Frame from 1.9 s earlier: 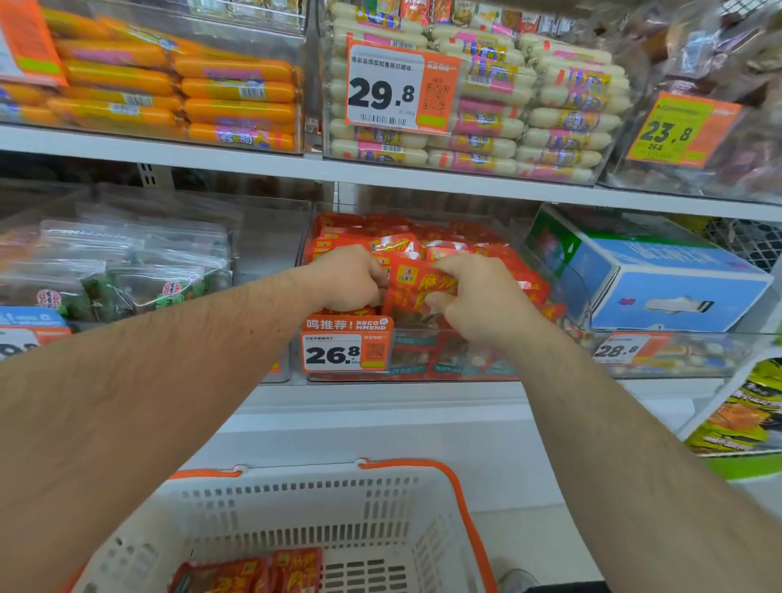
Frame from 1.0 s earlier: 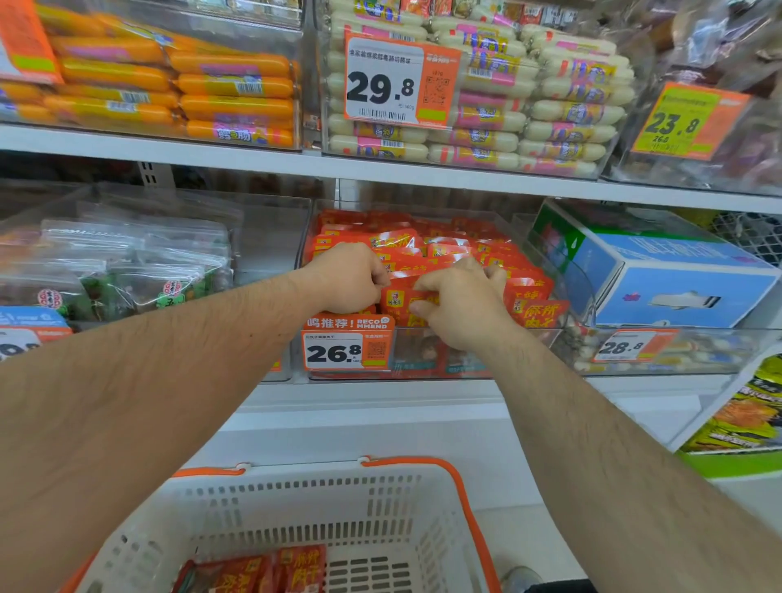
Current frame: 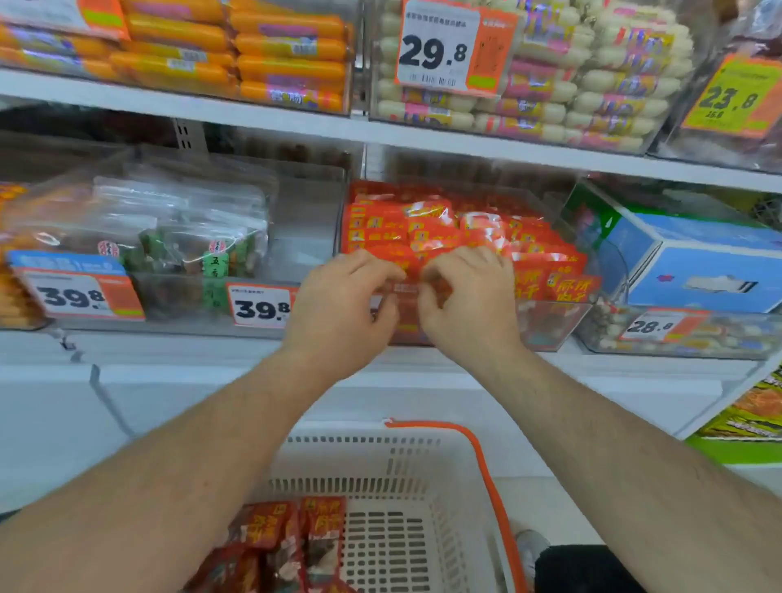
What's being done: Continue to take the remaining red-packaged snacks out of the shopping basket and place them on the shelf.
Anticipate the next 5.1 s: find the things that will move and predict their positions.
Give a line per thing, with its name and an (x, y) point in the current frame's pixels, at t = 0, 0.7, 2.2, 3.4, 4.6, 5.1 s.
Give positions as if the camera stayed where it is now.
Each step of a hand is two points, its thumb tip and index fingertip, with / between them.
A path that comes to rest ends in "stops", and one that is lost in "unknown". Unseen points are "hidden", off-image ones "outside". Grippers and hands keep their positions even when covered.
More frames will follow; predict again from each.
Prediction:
red snack packet: hidden outside (388, 326) (401, 253) (378, 285) (371, 286)
left hand: (388, 294)/(400, 278) (294, 528)/(304, 521) (382, 340)/(355, 338) (357, 257)/(352, 244) (353, 250)/(356, 242) (351, 238)/(355, 240)
right hand: (425, 283)/(422, 278) outside/(358, 590) (383, 338)/(382, 311) (401, 248)/(402, 238) (364, 274)/(373, 278) (359, 272)/(361, 269)

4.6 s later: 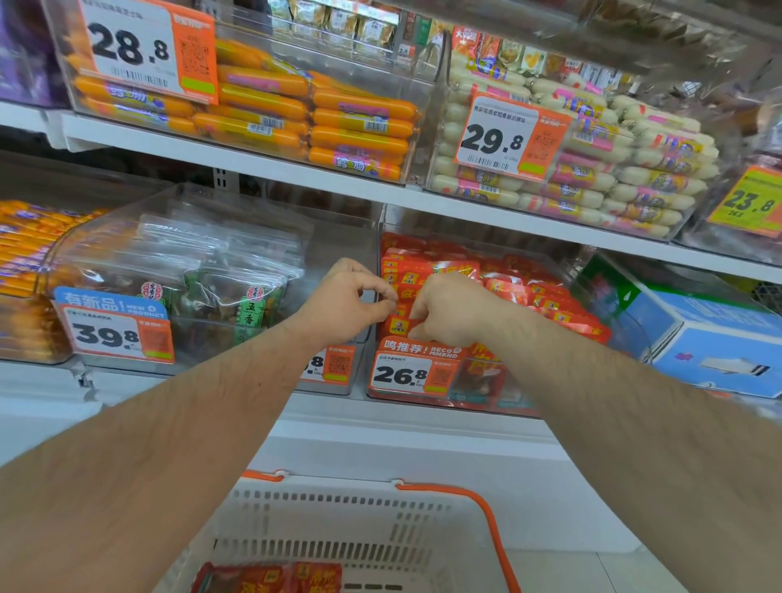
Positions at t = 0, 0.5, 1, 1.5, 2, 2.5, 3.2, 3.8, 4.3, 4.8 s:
left hand: (393, 303)/(397, 295) (393, 291)/(396, 293) (390, 277)/(389, 285) (471, 305)/(437, 269) (480, 274)/(460, 245) (482, 280)/(478, 277) (474, 283)/(465, 282) (496, 280)/(463, 256) (501, 318)/(496, 298) (359, 489)/(361, 479)
right hand: (404, 329)/(411, 332) (399, 325)/(399, 322) (433, 300)/(431, 300) (540, 315)/(551, 303) (509, 308)/(508, 296) (523, 328)/(526, 323) (504, 285)/(499, 287) (513, 266)/(530, 265) (508, 275)/(504, 293) (371, 449)/(367, 462)

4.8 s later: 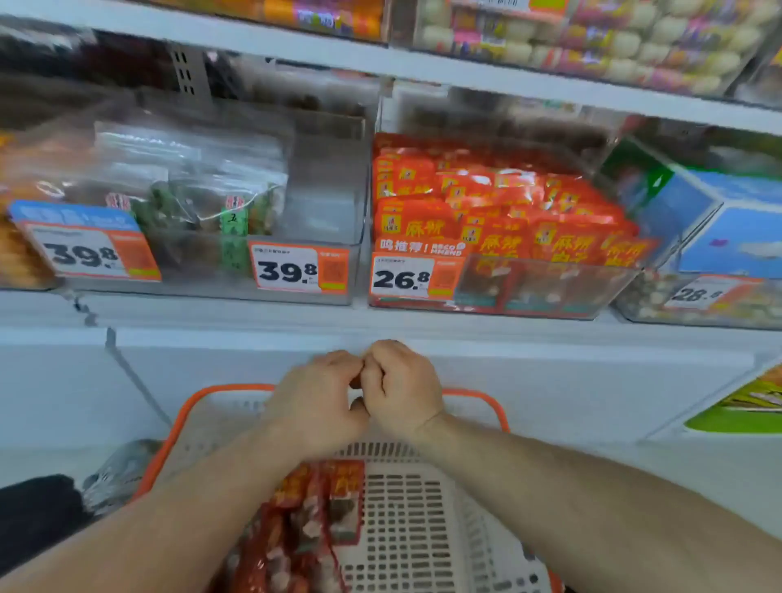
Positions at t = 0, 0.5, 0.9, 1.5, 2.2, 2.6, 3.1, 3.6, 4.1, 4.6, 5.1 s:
red snack packet: hidden (324, 588) (357, 572) (382, 413) (478, 112) (508, 116) (515, 139) (455, 129) (418, 129) (408, 132) (401, 136)
left hand: (362, 398)/(364, 388) (291, 471)/(298, 465) (294, 471)/(300, 467) (373, 399)/(362, 388) (402, 195)/(392, 172) (417, 169)/(412, 171) (381, 183)/(383, 187) (392, 172)/(406, 166) (393, 168)/(406, 168) (392, 165)/(406, 166) (387, 166)/(405, 165)
right hand: (371, 361)/(370, 374) (293, 558)/(312, 550) (365, 541)/(362, 550) (407, 394)/(395, 396) (491, 121)/(483, 140) (526, 125)/(512, 162) (529, 146)/(510, 175) (477, 136)/(493, 172) (440, 112)/(439, 119) (432, 117)/(427, 127) (416, 138)/(427, 150)

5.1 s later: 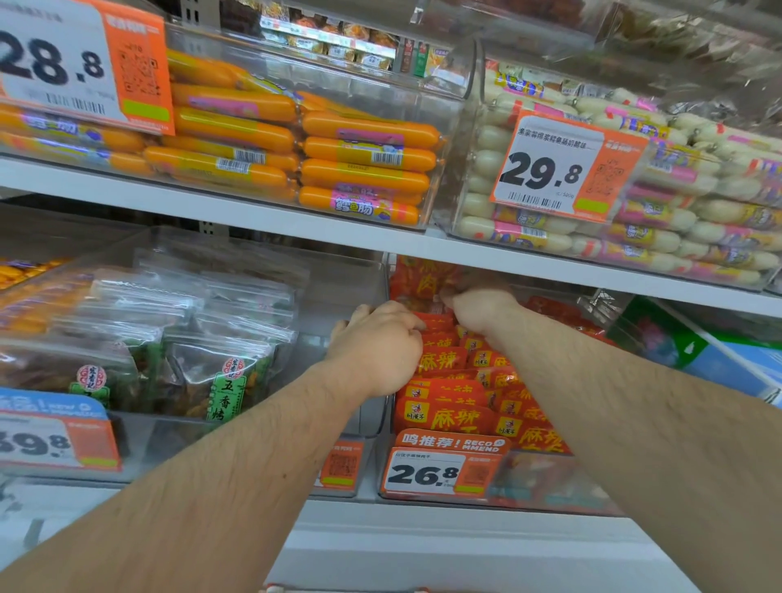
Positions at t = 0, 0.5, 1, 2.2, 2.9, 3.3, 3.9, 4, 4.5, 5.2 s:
red snack packet: hidden hidden hidden outside (507, 301) (437, 288) (425, 281) stops
left hand: (412, 322)/(429, 316) (420, 350)/(425, 328) outside (401, 590)/(387, 568) (449, 394)/(402, 328) (461, 390)/(422, 347) (449, 386)/(419, 350) (450, 387)/(419, 349) (449, 383)/(420, 344) outside
right hand: (438, 285)/(448, 294) (437, 315)/(437, 321) outside outside (534, 310)/(536, 346) (467, 281)/(489, 320) (437, 276)/(441, 289) (435, 276)/(440, 290) (444, 293)/(457, 312) outside

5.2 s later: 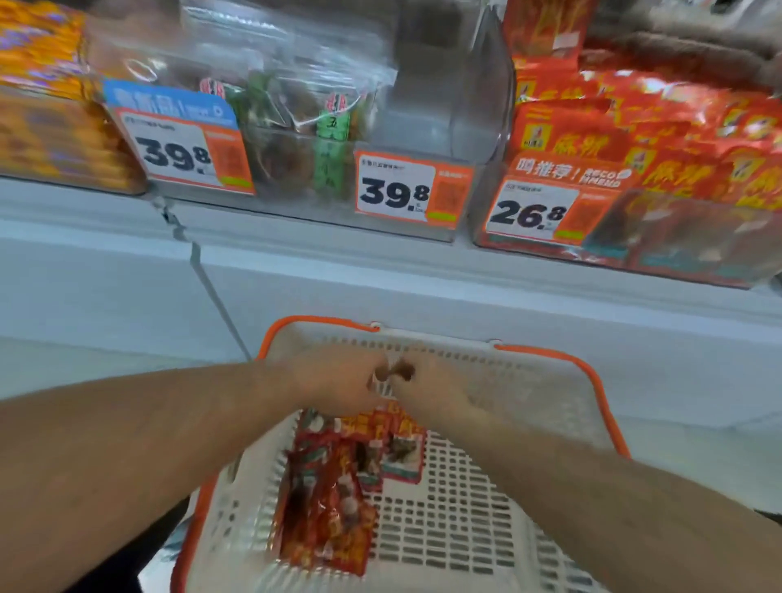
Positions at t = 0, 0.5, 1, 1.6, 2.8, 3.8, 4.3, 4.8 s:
red snack packet: hidden (360, 437) (404, 351) (534, 239) outside (556, 2) stops
left hand: (383, 388)/(387, 376) (352, 391)/(353, 380) (416, 348)/(409, 322) (534, 180)/(537, 167) (546, 119)/(510, 99) (546, 118)/(515, 105) (549, 116)/(517, 95) (549, 108)/(523, 86)
right hand: (397, 378)/(390, 386) (361, 429)/(359, 432) (440, 341)/(439, 349) (530, 229)/(536, 230) outside outside/(582, 17) (576, 8)/(577, 43) (581, 16)/(591, 48)

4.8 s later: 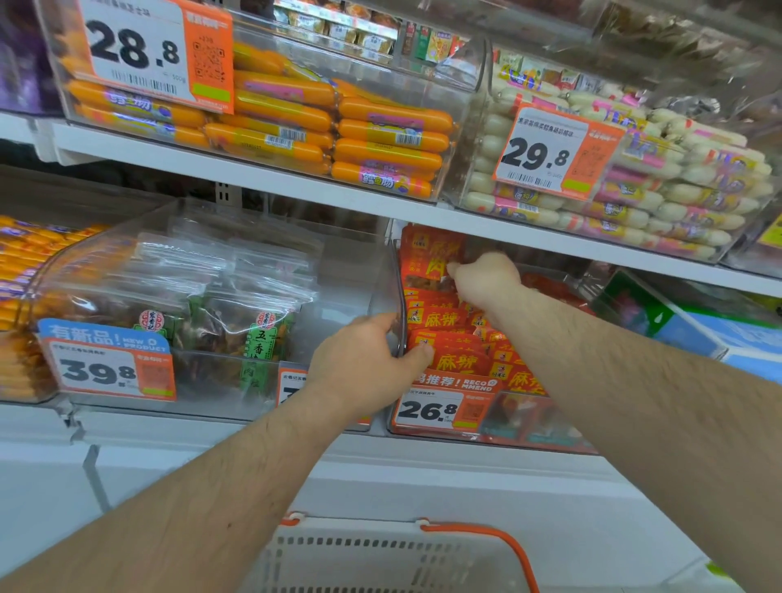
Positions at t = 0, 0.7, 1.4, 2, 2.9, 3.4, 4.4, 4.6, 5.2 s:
red snack packet: hidden hidden outside (400, 506) (486, 265) (434, 267) (434, 260) (431, 258) hidden
left hand: (432, 337)/(415, 314) outside outside (397, 459)/(393, 452) (442, 373)/(407, 316) (440, 370)/(400, 303) (444, 374)/(407, 313) (437, 363)/(413, 309) outside
right hand: (451, 262)/(462, 279) outside outside (423, 480)/(414, 481) (499, 258)/(502, 266) (445, 261)/(449, 267) (443, 262)/(455, 273) (445, 271)/(464, 261) outside

